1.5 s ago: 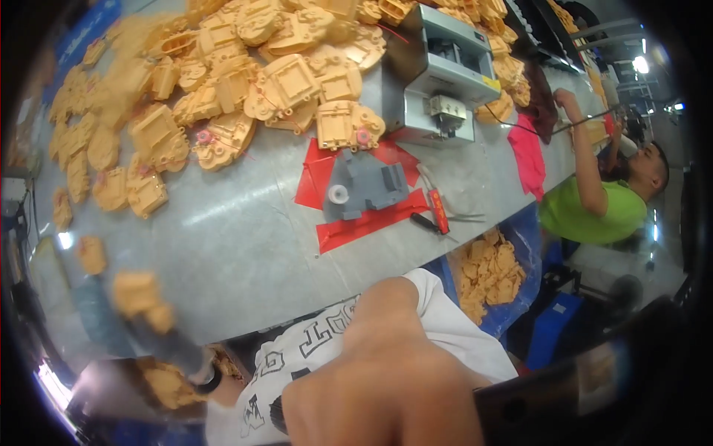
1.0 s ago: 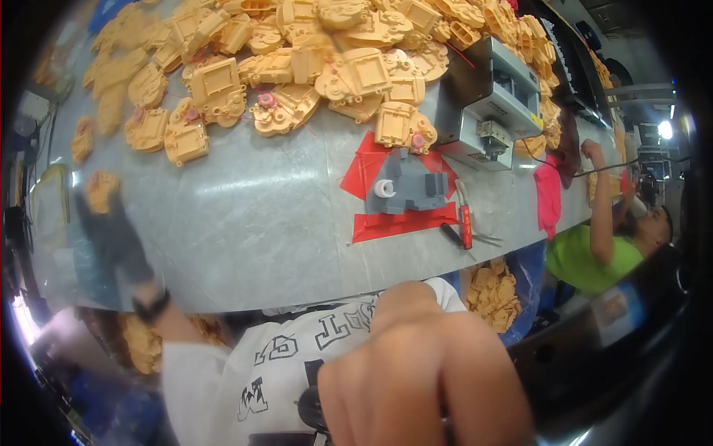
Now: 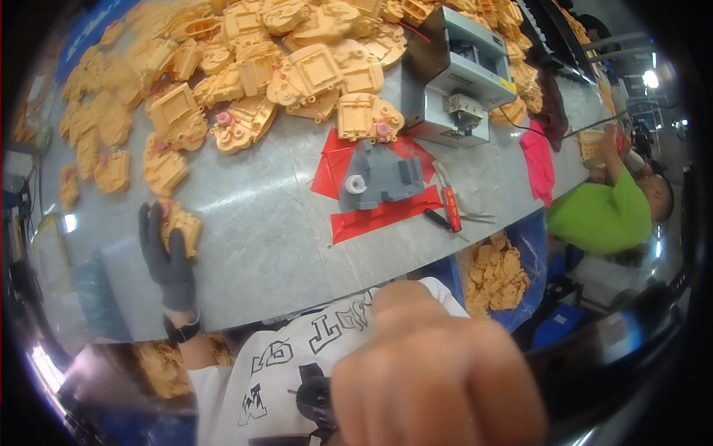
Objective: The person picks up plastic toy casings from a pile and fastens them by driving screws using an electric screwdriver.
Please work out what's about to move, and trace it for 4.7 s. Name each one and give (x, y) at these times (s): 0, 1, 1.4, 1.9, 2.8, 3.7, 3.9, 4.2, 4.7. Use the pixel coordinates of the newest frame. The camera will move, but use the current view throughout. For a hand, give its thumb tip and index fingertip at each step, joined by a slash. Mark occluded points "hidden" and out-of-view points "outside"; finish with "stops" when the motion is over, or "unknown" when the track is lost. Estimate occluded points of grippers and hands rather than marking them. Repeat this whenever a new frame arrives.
black electric screwdriver: (590, 351) (571, 331) (571, 307) (588, 294) (535, 205) (558, 124) (555, 192) (541, 204) (531, 200)
tan plastic toy casing: (180, 229) (384, 177) (392, 177) (402, 165) (386, 176) stops
left hand: (172, 231)/(155, 207) (379, 183)/(347, 155) (378, 162)/(385, 136) (406, 181)/(408, 142) (326, 199)/(332, 173) (316, 196)/(323, 172) stops
right hand: outside (577, 405)/(551, 423) (606, 345)/(588, 382) (622, 312)/(588, 384) (543, 253)/(567, 207) (527, 115)/(538, 100) (512, 191)/(540, 161) (486, 206)/(518, 177) (479, 202)/(509, 173)

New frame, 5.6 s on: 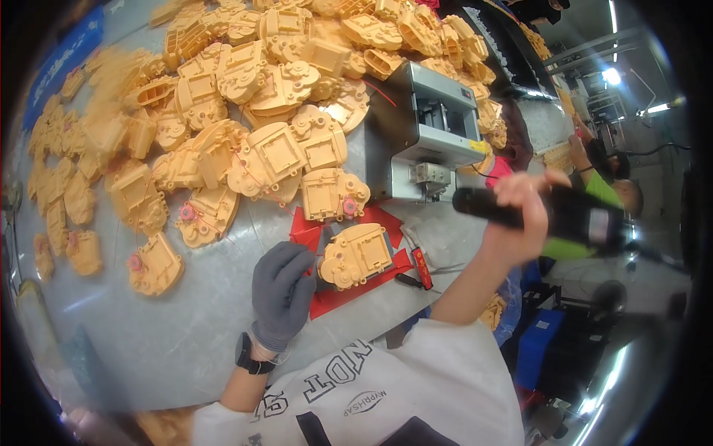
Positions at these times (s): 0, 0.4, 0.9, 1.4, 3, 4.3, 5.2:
black electric screwdriver: (551, 212) (516, 260) (459, 327) (446, 319) (460, 291) (448, 305) (431, 314)
right hand: (532, 201)/(550, 164) (495, 266)/(517, 229) (412, 347)/(441, 310) (432, 346)/(465, 302) (491, 308)/(493, 263) (426, 322)/(455, 278) (385, 324)/(413, 286)

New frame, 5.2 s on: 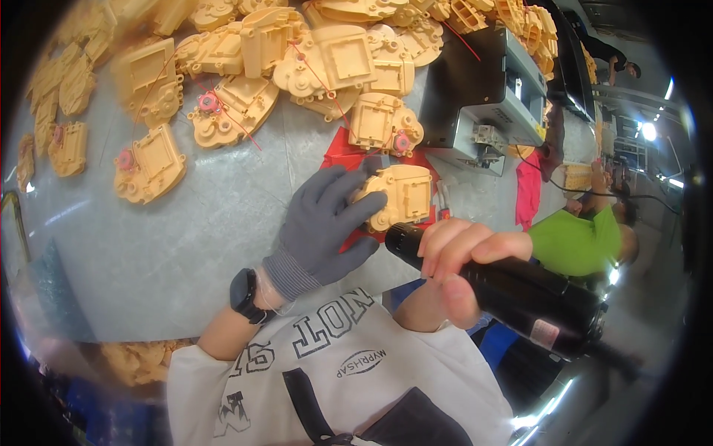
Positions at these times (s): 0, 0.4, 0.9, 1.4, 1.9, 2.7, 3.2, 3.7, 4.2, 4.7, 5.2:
black electric screwdriver: (501, 287) (542, 268) (563, 237) (543, 214) (537, 200) (533, 190) (524, 183) (518, 229) (510, 220) stops
tan plastic toy casing: (397, 197) (397, 197) (397, 197) (397, 197) (397, 197) (397, 197) (386, 195) (399, 205) (174, 297) hidden hidden
tan plastic toy casing: (149, 165) (149, 165) (149, 165) (149, 165) (149, 165) (149, 165) (149, 165) (149, 165) (149, 165) (149, 165) (178, 195)
left hand: (362, 241)/(381, 194) (368, 240)/(378, 201) (356, 228)/(372, 201) (359, 227)/(366, 207) (359, 226)/(367, 205) (355, 227)/(366, 205) (365, 215)/(366, 173) (385, 214)/(378, 164) (170, 310)/(141, 296) (143, 220)/(96, 189) (200, 205)/(177, 177)
right hand: (445, 287)/(490, 251) (520, 272)/(553, 241) (556, 222)/(576, 196) (504, 203)/(532, 159) (494, 185)/(525, 149) (459, 163)/(504, 143) (526, 179)/(532, 155) (514, 215)/(529, 198) (474, 199)/(517, 184) (479, 195)/(513, 182) (485, 196)/(518, 188)

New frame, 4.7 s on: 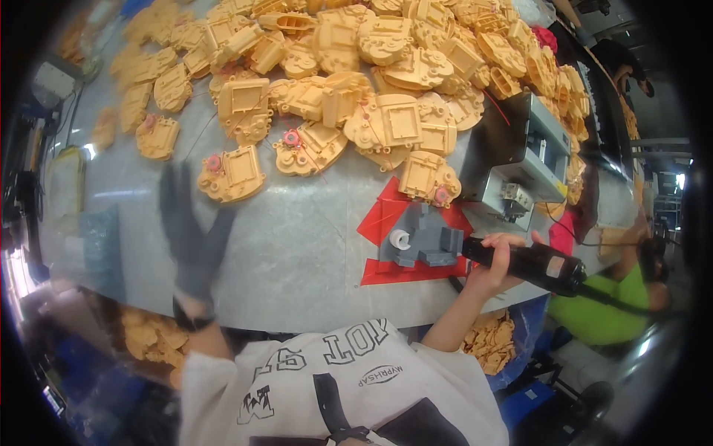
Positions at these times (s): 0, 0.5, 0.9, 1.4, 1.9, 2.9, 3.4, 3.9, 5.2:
black electric screwdriver: (526, 262) (529, 266) (527, 266) (530, 264) (530, 263) (531, 265) (528, 263) (531, 270) (537, 311)
tan plastic toy casing: (231, 175) (250, 203) (434, 260) (426, 231) (430, 252) (434, 241) stops
left hand: (210, 217)/(175, 179) (264, 216)/(248, 190) (408, 276)/(422, 241) (415, 259)/(410, 220) (401, 256)/(393, 226) (420, 268)/(432, 219) (426, 268)/(425, 211) (438, 288)/(451, 224) (387, 274)/(401, 237)
right hand: (501, 241)/(535, 231) (506, 242)/(539, 236) (501, 241)/(536, 235) (505, 241)/(538, 234) (503, 239)/(537, 232) (507, 240)/(538, 233) (499, 238)/(534, 230) (505, 242)/(538, 237) (539, 361)/(559, 270)

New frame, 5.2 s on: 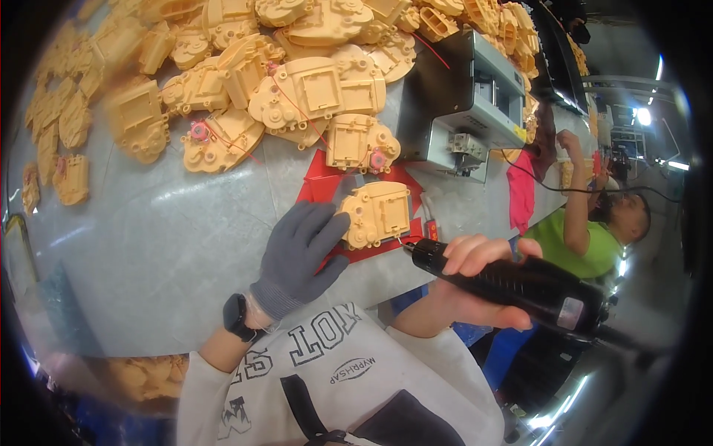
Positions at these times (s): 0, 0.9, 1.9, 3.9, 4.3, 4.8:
black electric screwdriver: (513, 285) (510, 274) (509, 281) (557, 174) (494, 320) (482, 293)
right hand: (522, 339)/(532, 237) (520, 326)/(526, 227) (516, 333)/(527, 235) (573, 188)/(556, 146) (485, 377)/(502, 274) (469, 348)/(481, 236)

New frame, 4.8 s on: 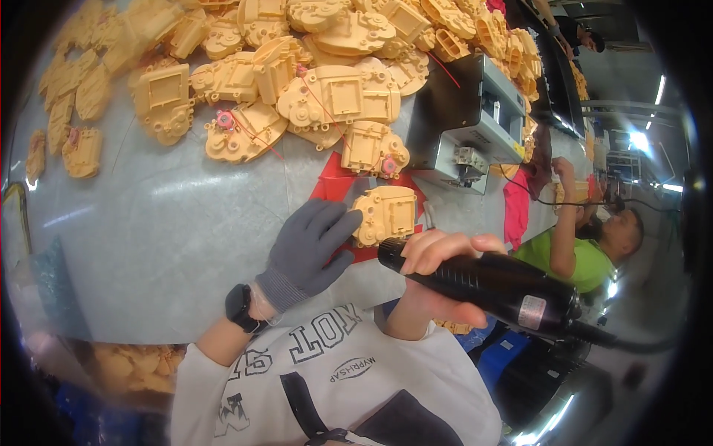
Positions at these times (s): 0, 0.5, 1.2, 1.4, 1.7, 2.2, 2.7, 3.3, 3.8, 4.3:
black electric screwdriver: (485, 284) (469, 291) (472, 289) (471, 285) (476, 279) hidden hidden hidden hidden hidden
left hand: (345, 252)/(355, 214) (343, 252)/(354, 215) (341, 254)/(354, 214) (343, 253)/(355, 215) (342, 251)/(354, 213) (537, 330)/(597, 258) (526, 309)/(557, 243) (512, 310)/(530, 247) (487, 319)/(495, 255) (491, 314)/(493, 251)
right hand: (472, 336)/(484, 234) (442, 341)/(470, 239) (449, 341)/(476, 234) (448, 335)/(472, 237) (454, 330)/(477, 225) (402, 290)/(471, 225) (432, 296)/(472, 247) (451, 304)/(482, 252) (457, 311)/(480, 256) (477, 308)/(495, 252)

